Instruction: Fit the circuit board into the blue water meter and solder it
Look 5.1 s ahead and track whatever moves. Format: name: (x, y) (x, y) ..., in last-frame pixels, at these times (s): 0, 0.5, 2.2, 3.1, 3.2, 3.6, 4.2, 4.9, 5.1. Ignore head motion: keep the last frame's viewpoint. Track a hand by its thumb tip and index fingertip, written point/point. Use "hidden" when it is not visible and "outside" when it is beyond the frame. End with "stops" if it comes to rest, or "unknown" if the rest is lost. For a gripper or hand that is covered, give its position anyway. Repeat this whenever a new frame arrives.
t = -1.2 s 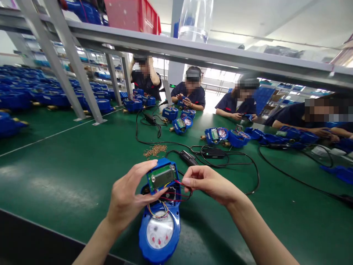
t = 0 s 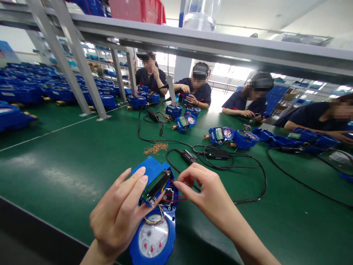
right hand: (176, 181)/(180, 187) (174, 184)/(175, 195) (178, 182)/(182, 182) (172, 181)/(168, 179) (171, 182)/(171, 180) (166, 196)/(174, 181) (172, 185)/(172, 182) (175, 184)/(169, 184) (176, 185)/(169, 183)

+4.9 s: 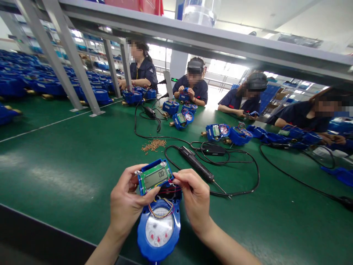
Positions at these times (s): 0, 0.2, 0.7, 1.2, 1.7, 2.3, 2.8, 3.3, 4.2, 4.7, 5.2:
green LCD circuit board in blue holder: (155, 177) (154, 178) (151, 177) (154, 172) (155, 174) (154, 167) (151, 173) (151, 175) (155, 193) (158, 186) (160, 187)
blue water meter with white dial: (159, 219) (159, 219) (159, 219) (159, 219) (159, 217) (154, 222) (149, 225) (157, 218) (161, 218) stops
left hand: (159, 183)/(147, 168) (159, 183)/(146, 168) (155, 182)/(143, 167) (160, 179)/(147, 162) (157, 178)/(146, 163) (165, 179)/(146, 159) (158, 181)/(145, 166) (157, 181)/(144, 166) (156, 207)/(149, 175) (161, 193)/(155, 172) (162, 195)/(158, 174)
right hand: (176, 179)/(171, 179) (178, 180)/(171, 177) (172, 179)/(167, 176) (166, 189)/(166, 176) (166, 189)/(167, 174) unknown

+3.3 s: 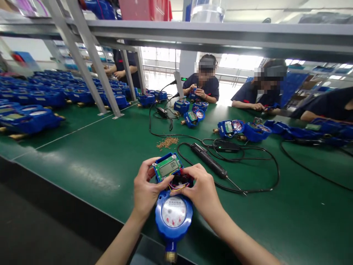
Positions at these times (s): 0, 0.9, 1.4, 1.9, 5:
green LCD circuit board in blue holder: (167, 168) (171, 183) (173, 177) stops
blue water meter with white dial: (174, 204) (179, 202) (180, 202) (179, 203) (182, 206)
left hand: (173, 173)/(161, 160) (173, 195)/(165, 168) (176, 184)/(170, 166) (177, 186)/(173, 168) (175, 184)/(169, 169)
right hand: (172, 190)/(177, 175) (179, 185)/(181, 195) (177, 184)/(180, 188) (182, 180)/(178, 182) (196, 183)/(193, 172)

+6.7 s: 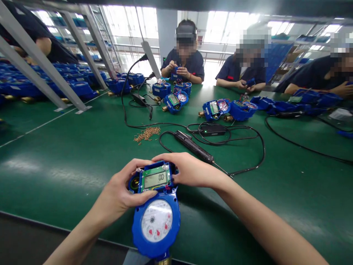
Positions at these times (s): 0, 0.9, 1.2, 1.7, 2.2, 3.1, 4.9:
blue water meter with white dial: (156, 211) (162, 215) (163, 215) (162, 214) (160, 214) (164, 215) (165, 216)
right hand: (167, 179)/(151, 163) (180, 193)/(175, 184) (179, 192)/(174, 184) (175, 190)/(169, 166) (164, 193)/(154, 161) (167, 196)/(158, 166) (172, 189)/(151, 168)

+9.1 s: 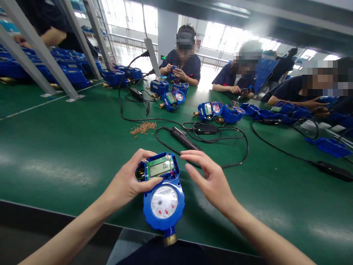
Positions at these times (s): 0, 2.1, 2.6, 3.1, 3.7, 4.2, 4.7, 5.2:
green LCD circuit board in blue holder: (160, 168) (167, 160) (164, 167) stops
blue water meter with white dial: (163, 195) (170, 160) (168, 186) (168, 191) (166, 191) stops
right hand: (186, 165)/(179, 158) (180, 167)/(179, 161) (176, 179)/(170, 157) (175, 174)/(168, 171) (174, 175)/(166, 174) (172, 176)/(164, 174) stops

